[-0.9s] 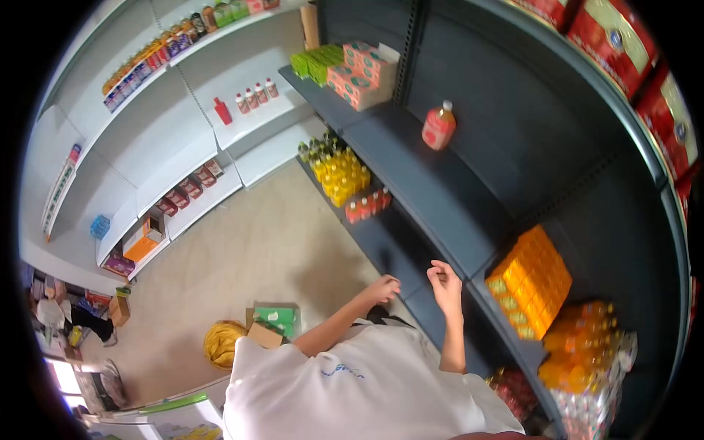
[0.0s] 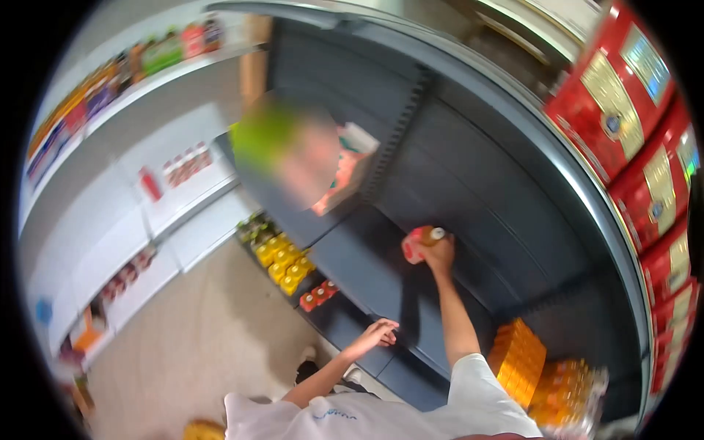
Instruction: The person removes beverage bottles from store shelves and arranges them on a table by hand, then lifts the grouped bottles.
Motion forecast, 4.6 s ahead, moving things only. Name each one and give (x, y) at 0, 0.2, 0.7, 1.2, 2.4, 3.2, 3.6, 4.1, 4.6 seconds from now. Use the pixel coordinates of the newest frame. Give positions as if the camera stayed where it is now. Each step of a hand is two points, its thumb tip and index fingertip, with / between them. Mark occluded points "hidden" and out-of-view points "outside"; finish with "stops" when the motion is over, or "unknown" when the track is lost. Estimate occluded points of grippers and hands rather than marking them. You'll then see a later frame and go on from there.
pink-labeled juice bottle with white cap: (421, 243) (425, 282) outside outside outside hidden hidden hidden hidden
left hand: (391, 324)/(396, 326) (383, 316)/(395, 321) (428, 410)/(426, 428) outside outside outside outside outside outside
right hand: (416, 243)/(436, 233) (415, 300)/(439, 280) outside outside outside unknown

